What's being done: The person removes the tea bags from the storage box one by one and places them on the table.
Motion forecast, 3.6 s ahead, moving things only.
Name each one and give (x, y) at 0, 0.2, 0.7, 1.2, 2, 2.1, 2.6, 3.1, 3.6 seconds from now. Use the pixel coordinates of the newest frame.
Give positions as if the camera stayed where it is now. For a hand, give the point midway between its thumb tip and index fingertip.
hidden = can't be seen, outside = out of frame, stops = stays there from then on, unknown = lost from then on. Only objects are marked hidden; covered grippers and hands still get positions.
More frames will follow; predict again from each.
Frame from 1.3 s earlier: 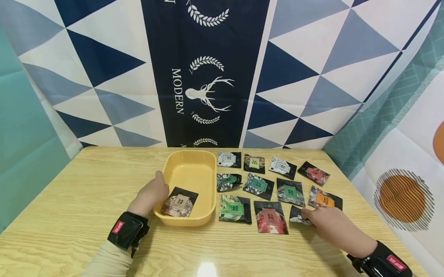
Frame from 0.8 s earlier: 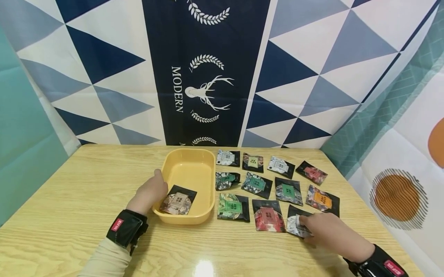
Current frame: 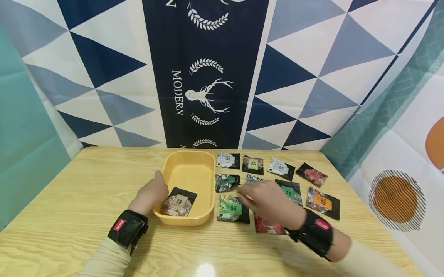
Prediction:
brown and black tea bag: (179, 202) (179, 202) (179, 202) (177, 205) (178, 205) (178, 205) (182, 202) (210, 193) (256, 202)
right hand: (247, 198) (221, 192) (199, 191) (185, 204) (185, 205) (186, 205) (192, 203) (225, 190) (266, 199)

